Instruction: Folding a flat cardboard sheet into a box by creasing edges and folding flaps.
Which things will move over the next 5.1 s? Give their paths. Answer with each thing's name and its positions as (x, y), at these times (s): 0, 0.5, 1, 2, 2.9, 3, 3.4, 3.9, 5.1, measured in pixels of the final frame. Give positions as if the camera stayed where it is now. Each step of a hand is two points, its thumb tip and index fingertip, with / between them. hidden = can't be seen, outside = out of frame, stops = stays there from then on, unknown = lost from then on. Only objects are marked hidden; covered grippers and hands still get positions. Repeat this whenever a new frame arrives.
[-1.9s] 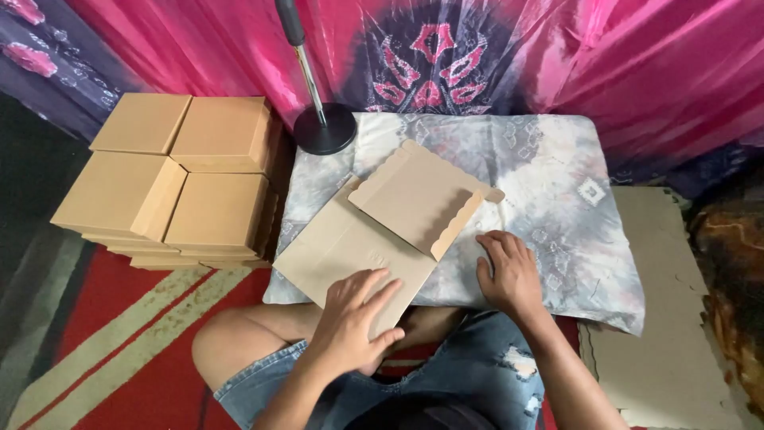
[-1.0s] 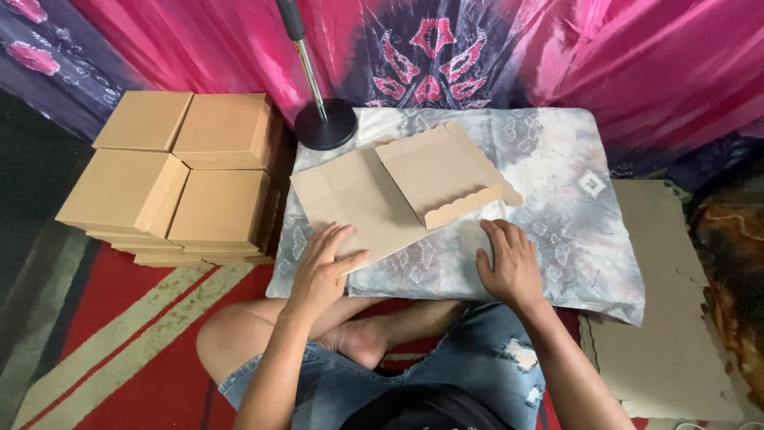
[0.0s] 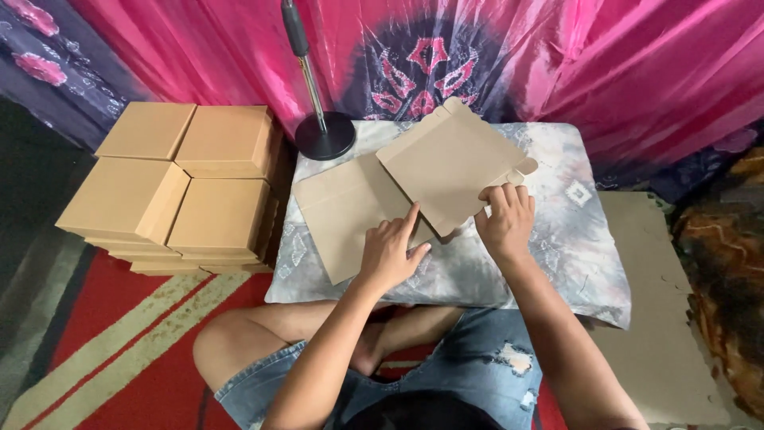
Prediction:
flat die-cut cardboard box sheet: (408, 191) (407, 185) (405, 186) (401, 186) (385, 191) (379, 191) (360, 197) (357, 208) (353, 208)
left hand: (427, 248)/(416, 204) (420, 249)/(418, 204) (420, 248)/(416, 203) (418, 249)/(414, 205) (419, 245)/(415, 219) (418, 242)/(414, 220) (419, 235)/(407, 229) (392, 232)/(401, 248) (362, 246)/(386, 253)
right hand: (483, 204)/(484, 200) (478, 209)/(472, 175) (457, 203)/(475, 195) (440, 229)/(436, 220) (440, 212)/(442, 214) (430, 217)/(435, 220) (417, 240)/(426, 224) (416, 247)/(423, 227) (401, 253)/(383, 227)

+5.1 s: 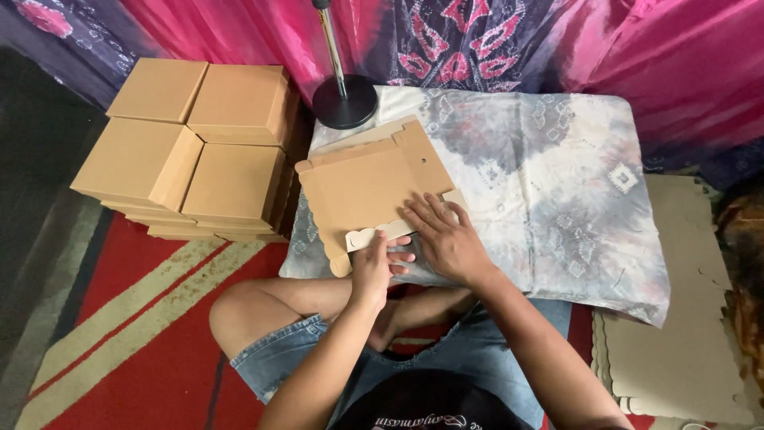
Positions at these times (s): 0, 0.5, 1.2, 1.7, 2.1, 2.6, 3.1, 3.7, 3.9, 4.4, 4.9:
flat die-cut cardboard box sheet: (372, 188) (375, 185) (421, 170) (420, 171) (420, 172) (419, 170) stops
left hand: (380, 229)/(405, 237) (387, 222)/(410, 229) (437, 228)/(430, 212) (439, 222)/(441, 200) (439, 225)/(442, 203) (449, 213)/(440, 200) (442, 207)/(446, 176) (442, 209)/(444, 177) (443, 209)/(445, 176) (443, 211)/(450, 180) (457, 218)/(474, 191)
right hand: (421, 238)/(404, 210) (423, 232)/(405, 210) (454, 205)/(443, 200) (485, 188)/(475, 190) (511, 179)/(499, 183) (515, 178)/(509, 209) (456, 219)/(458, 187) (453, 239)/(467, 202) (480, 221)/(487, 190) (487, 217)/(489, 187) (516, 185)/(515, 157)

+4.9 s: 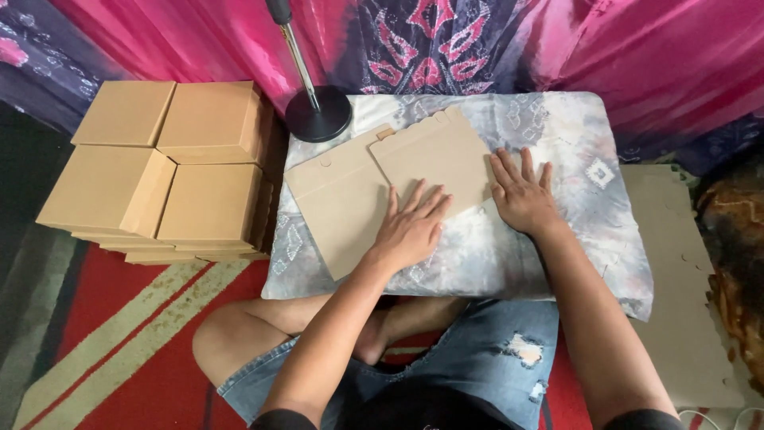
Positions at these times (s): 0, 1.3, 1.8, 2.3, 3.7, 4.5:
flat die-cut cardboard box sheet: (392, 182) (390, 188) (389, 186) (388, 187) (364, 200) (362, 200)
left hand: (438, 225)/(453, 197) (480, 231)/(478, 195) (461, 257)/(450, 218) (480, 235)/(474, 200) (425, 227)/(421, 219) (434, 222)/(442, 190)
right hand: (496, 187)/(493, 158) (497, 185)/(495, 156) (495, 185)/(494, 156) (495, 185)/(495, 157) (467, 237)/(472, 223) (447, 276)/(457, 234)

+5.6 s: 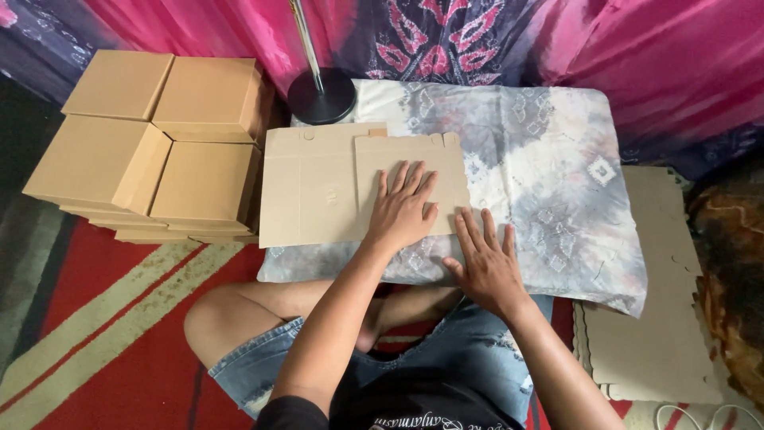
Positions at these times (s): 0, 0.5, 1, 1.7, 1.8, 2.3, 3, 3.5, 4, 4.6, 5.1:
flat die-cut cardboard box sheet: (363, 185) (362, 188) (359, 188) (352, 208) (352, 206) (352, 200) (349, 184) stops
left hand: (434, 207)/(436, 175) (389, 178)/(386, 150) (387, 191)/(379, 161) (395, 211)/(387, 179) (398, 196)/(391, 165) (390, 216)/(381, 186) (389, 181)/(382, 149) (385, 196)/(378, 166) (391, 212)/(382, 179) (395, 214)/(390, 180) (388, 193)/(378, 164)
right hand: (441, 261)/(457, 218) (442, 255)/(456, 215) (444, 265)/(458, 224) (443, 262)/(454, 220) (435, 246)/(448, 206) (443, 256)/(458, 216) (433, 222)/(445, 188) (434, 227)/(447, 192) (436, 239)/(450, 202) (446, 245)/(457, 211) (436, 231)/(452, 193)

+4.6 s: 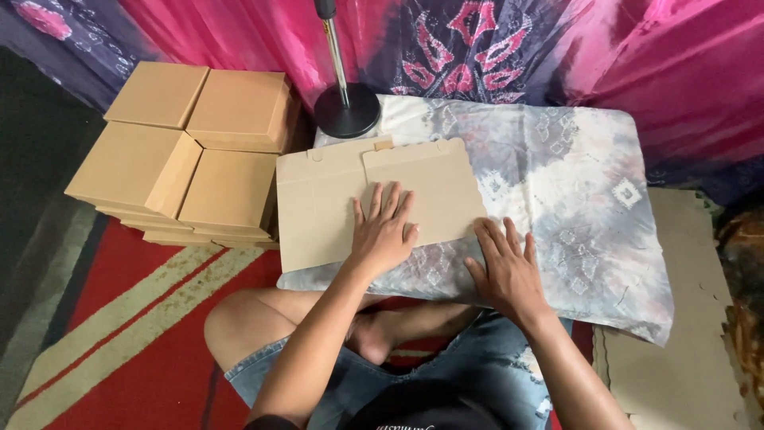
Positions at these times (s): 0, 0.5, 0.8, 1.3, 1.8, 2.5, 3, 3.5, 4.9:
flat die-cut cardboard box sheet: (376, 201) (376, 197) (373, 193) (376, 195) (375, 195) (373, 194) (369, 204) (372, 204) (415, 215)
left hand: (416, 228)/(411, 195) (409, 208)/(400, 179) (410, 212)/(401, 180) (413, 202)/(407, 170) (412, 202)/(406, 170) (412, 202)/(406, 171) (439, 220)/(459, 203) (461, 236)/(473, 201) (354, 197)/(318, 178)
right hand: (465, 262)/(477, 228) (456, 247)/(473, 210) (459, 245)/(474, 209) (444, 247)/(454, 212) (455, 246)/(467, 210) (467, 222)/(479, 193) (475, 227)/(480, 199) (504, 225)/(498, 209) (492, 195)/(506, 186)

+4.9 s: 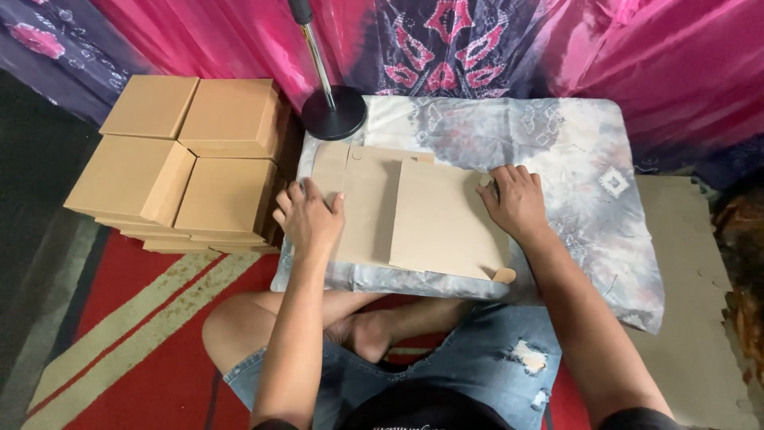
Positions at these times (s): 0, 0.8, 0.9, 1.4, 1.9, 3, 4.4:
flat die-cut cardboard box sheet: (403, 213) (412, 181) (414, 178) (405, 166) stops
left hand: (343, 197)/(306, 181) (329, 142)/(324, 123) (337, 136)/(332, 113) (481, 254)/(468, 228) (476, 263)/(486, 244) (500, 271)/(487, 230) (497, 284)/(484, 239)
right hand: (480, 190)/(493, 180) (490, 177)/(503, 175) (491, 173)/(504, 171) (486, 168)/(493, 154) (495, 183)/(497, 154) (489, 184)/(495, 154) (488, 185)/(495, 154)

